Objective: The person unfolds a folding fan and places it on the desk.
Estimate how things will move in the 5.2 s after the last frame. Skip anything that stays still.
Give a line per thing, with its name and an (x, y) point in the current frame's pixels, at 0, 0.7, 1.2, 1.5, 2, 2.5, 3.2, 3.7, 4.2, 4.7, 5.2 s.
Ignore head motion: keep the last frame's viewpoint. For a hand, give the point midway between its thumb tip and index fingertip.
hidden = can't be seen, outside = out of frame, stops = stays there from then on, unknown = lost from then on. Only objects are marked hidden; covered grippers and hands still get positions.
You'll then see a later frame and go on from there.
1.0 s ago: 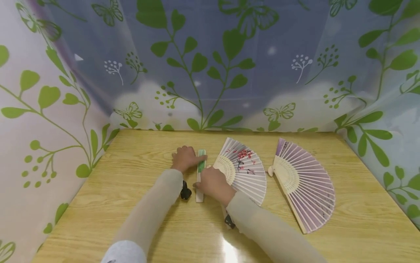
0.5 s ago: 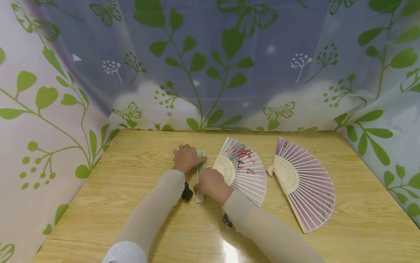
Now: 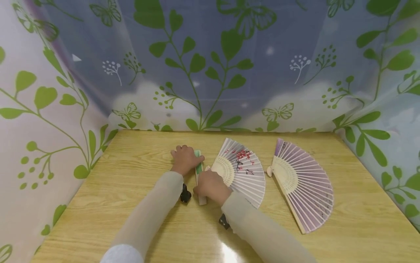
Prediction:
green folding fan: (199, 175) (202, 169) (202, 163) (206, 160) (213, 166) (220, 168) (220, 167) (222, 157) (221, 155) (222, 150) (221, 147)
left hand: (199, 158) (198, 148) (201, 140) (205, 139) (212, 148) (217, 158) (217, 159) (216, 155) (214, 153) (213, 153) (209, 152)
right hand: (200, 188) (204, 181) (207, 176) (208, 173) (211, 178) (218, 181) (220, 174) (223, 166) (224, 162) (230, 159) (238, 154)

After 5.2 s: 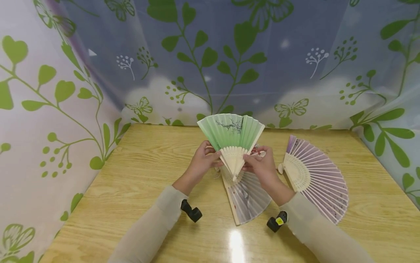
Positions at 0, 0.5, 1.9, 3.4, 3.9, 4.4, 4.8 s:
green folding fan: (232, 143) (230, 141) (224, 137) (205, 138) (195, 152) (186, 164) (184, 171)
left hand: (219, 148) (213, 147) (200, 142) (178, 132) (170, 136) (165, 146) (165, 153)
right hand: (249, 150) (244, 156) (241, 161) (203, 169) (182, 174) (170, 182) (167, 188)

